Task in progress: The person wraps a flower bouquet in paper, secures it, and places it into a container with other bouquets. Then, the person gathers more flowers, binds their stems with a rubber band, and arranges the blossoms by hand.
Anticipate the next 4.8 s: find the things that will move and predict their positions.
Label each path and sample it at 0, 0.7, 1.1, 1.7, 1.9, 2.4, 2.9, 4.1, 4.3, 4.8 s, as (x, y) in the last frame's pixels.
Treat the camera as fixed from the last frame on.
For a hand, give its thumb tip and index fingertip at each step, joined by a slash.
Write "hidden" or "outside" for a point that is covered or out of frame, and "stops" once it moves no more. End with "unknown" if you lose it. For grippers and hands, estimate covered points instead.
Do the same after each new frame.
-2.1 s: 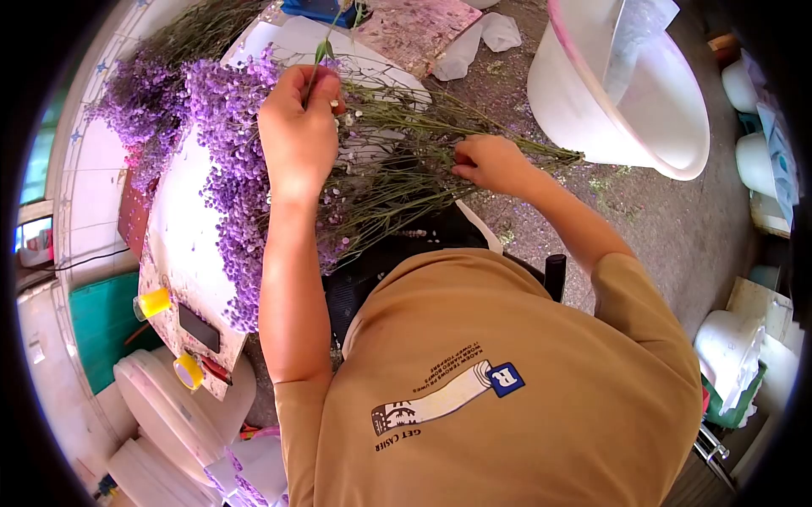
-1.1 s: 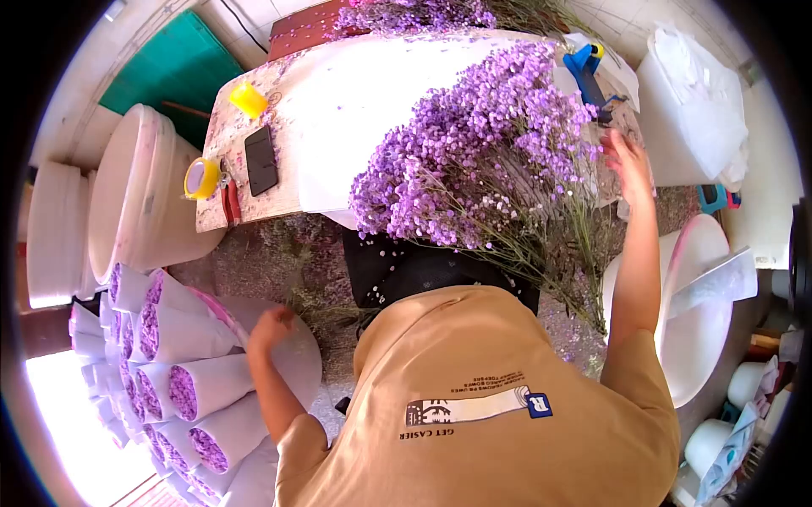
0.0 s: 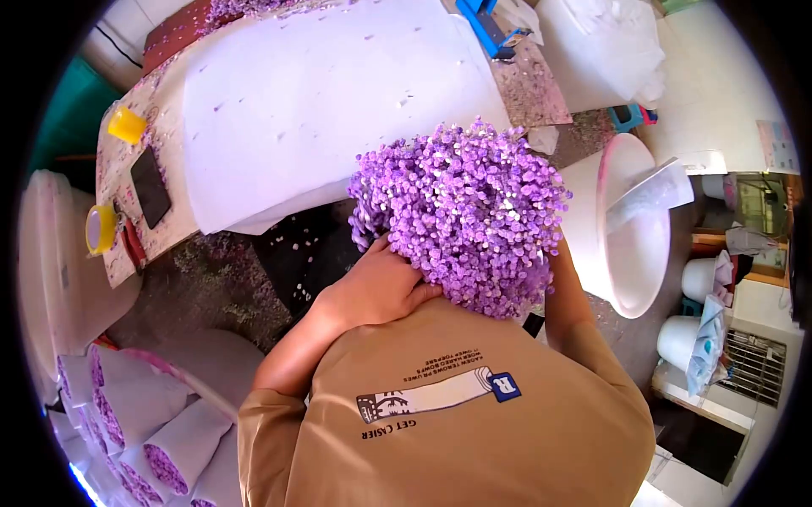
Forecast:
left hand: (435, 292)/(440, 261) (439, 175)/(439, 166) (443, 185)/(441, 181) (441, 169)/(442, 162) (443, 168)/(440, 162) (447, 151)/(443, 150) (437, 166)/(437, 159) (450, 197)/(451, 188) (439, 192)/(440, 187) (439, 208)/(435, 200)
right hand: (515, 209)/(517, 164) (502, 199)/(506, 160) (502, 215)/(506, 176) (503, 221)/(507, 184) (503, 221)/(507, 185) (502, 220)/(505, 185) (501, 218)/(504, 186) (501, 205)/(502, 179) (503, 201)/(507, 176) (504, 201)/(508, 175)

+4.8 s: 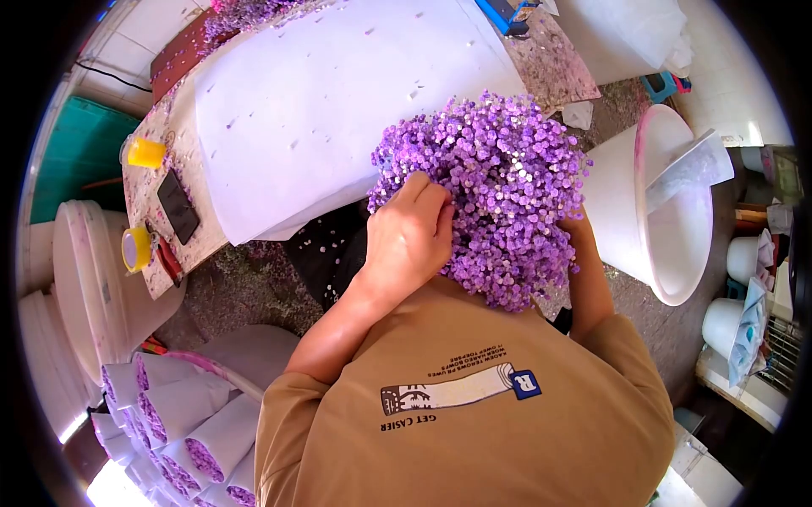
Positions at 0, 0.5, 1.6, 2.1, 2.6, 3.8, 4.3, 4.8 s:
left hand: (449, 209)/(444, 202) (450, 209)/(448, 201) (446, 178)/(454, 181) (465, 187)/(463, 178) (477, 213)/(473, 200) (492, 195)/(488, 178) (461, 174)/(468, 188) (495, 195)/(496, 182)

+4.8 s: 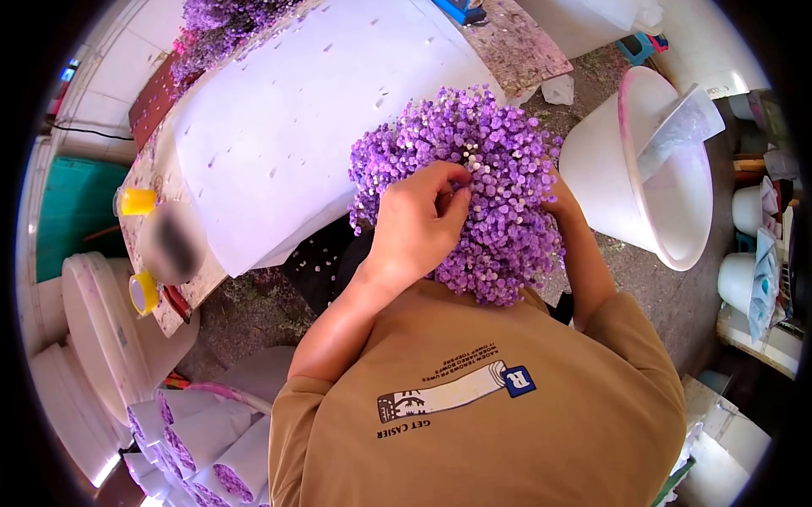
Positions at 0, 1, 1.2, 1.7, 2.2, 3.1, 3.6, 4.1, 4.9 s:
bunch of purple baby's breath: (469, 190) (464, 184) (466, 190) (470, 193) (452, 198) (463, 196) (463, 195) (454, 194) (454, 190)
left hand: (464, 195)/(464, 181) (478, 214)/(475, 206) (456, 180)/(452, 179) (462, 189)/(466, 178) (332, 285)/(328, 271) (469, 210)/(474, 203) (471, 197)/(479, 192) (439, 226)/(450, 224) (476, 255)/(478, 249)

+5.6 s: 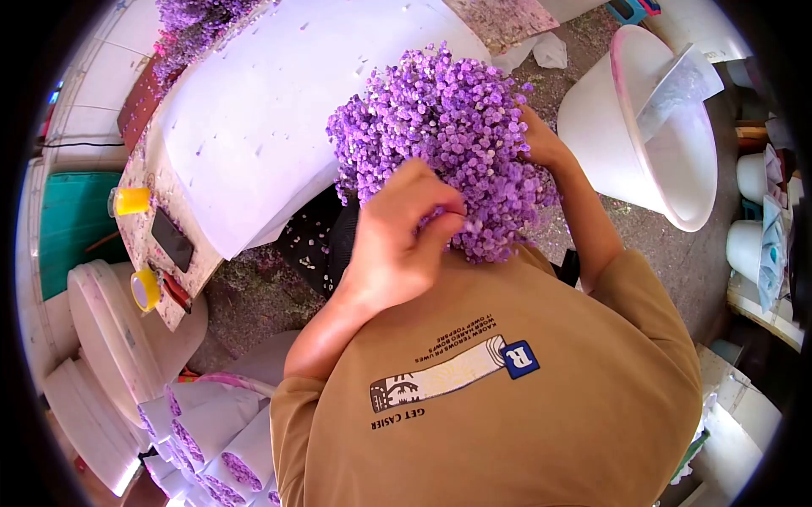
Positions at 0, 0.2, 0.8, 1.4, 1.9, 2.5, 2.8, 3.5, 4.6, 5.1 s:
left hand: (447, 213)/(452, 209) (382, 194)/(418, 222) (447, 221)/(445, 223) (472, 228)/(477, 217) (471, 270)/(460, 264) (483, 253)/(488, 238) (486, 248)/(487, 236) (497, 243)/(509, 229) (510, 226)/(517, 222) (487, 177)/(491, 169)

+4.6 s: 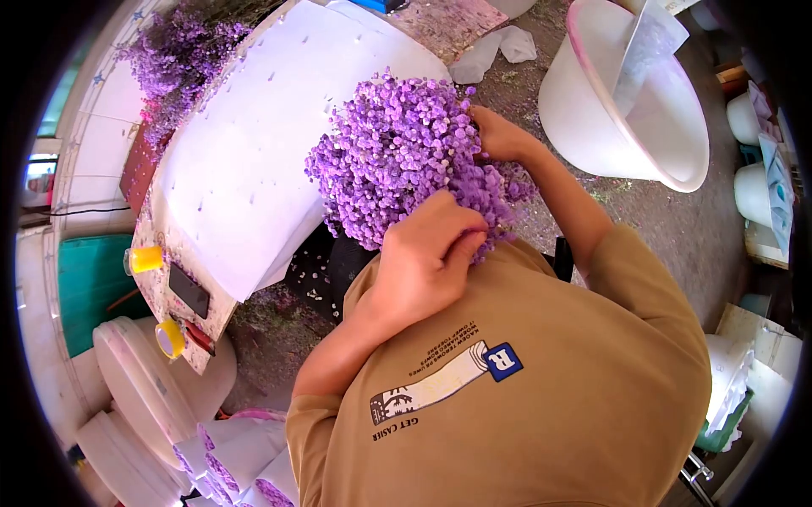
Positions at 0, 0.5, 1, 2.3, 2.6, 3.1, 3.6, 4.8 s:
left hand: (470, 227)/(475, 222) (441, 186)/(441, 178) (447, 169)/(439, 160) (437, 156)/(436, 147) (424, 172)/(426, 163) (434, 156)/(432, 144) (403, 168)/(405, 170) (444, 125)/(434, 117)

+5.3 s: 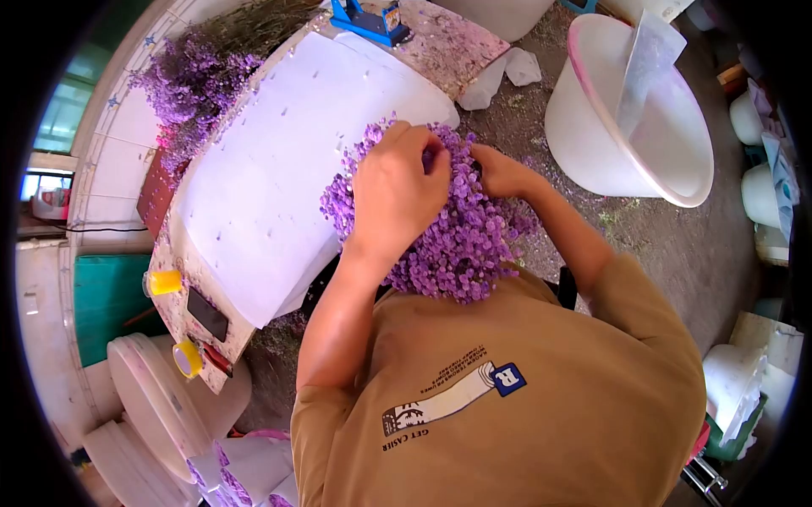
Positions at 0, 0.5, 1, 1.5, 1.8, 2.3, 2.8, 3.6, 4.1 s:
bunch of purple baby's breath: (429, 210) (425, 205) (428, 207) (411, 198) (430, 204) stops
left hand: (440, 148)/(430, 146) (453, 211)/(457, 208) (458, 200)/(456, 199) (499, 228)/(497, 225) (376, 238)/(386, 233) (370, 204)/(364, 192) (353, 211)/(352, 204) (367, 192)/(360, 184) (368, 187)/(363, 179)
right hand: (478, 184)/(447, 156) (472, 189)/(441, 152) (478, 187)/(446, 154) (462, 189)/(439, 154) (462, 184)/(451, 155) (466, 182)/(457, 149) (466, 184)/(458, 148) (460, 181)/(450, 155) (462, 177)/(453, 152)

